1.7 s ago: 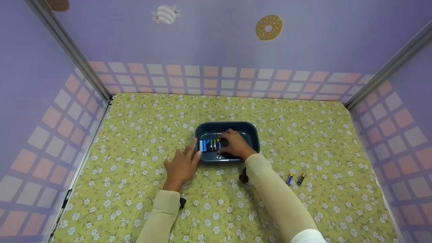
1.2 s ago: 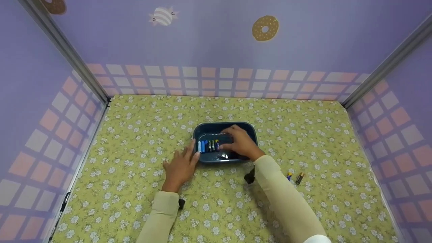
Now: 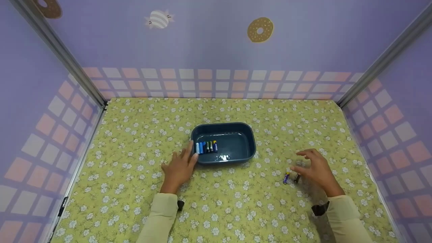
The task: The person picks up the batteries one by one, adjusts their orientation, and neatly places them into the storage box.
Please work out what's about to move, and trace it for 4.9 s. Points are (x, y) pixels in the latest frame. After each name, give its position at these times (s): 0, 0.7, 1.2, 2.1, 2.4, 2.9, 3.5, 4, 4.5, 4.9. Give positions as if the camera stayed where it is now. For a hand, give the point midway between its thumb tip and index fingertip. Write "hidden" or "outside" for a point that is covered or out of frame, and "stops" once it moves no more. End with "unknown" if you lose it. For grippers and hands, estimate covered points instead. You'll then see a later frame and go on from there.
black battery with copper tip: (297, 178) (298, 175) (298, 175) (297, 172) (292, 168) (278, 160) (259, 148) (243, 140) (229, 139) (222, 140)
right hand: (290, 157) (292, 172) (293, 174) (292, 173) (287, 168) (273, 160) (255, 148) (238, 141) (225, 139) (218, 141)

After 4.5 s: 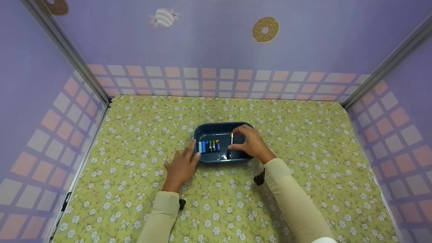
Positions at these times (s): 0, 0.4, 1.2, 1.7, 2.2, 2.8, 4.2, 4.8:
black battery with copper tip: (232, 138) (225, 140) (221, 144) stops
right hand: (228, 138) (221, 140) (219, 144) (219, 144) (218, 145) (217, 144) (252, 137) (285, 166)

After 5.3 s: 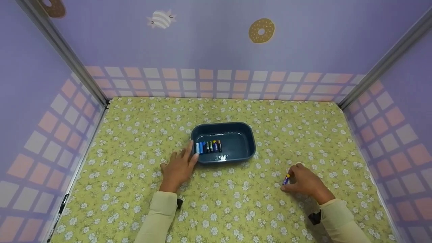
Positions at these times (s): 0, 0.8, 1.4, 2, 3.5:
blue battery with yellow tip: (286, 179) (281, 173) (260, 153) (239, 140) (223, 144)
right hand: (282, 180) (276, 174) (256, 152) (235, 140) (220, 143)

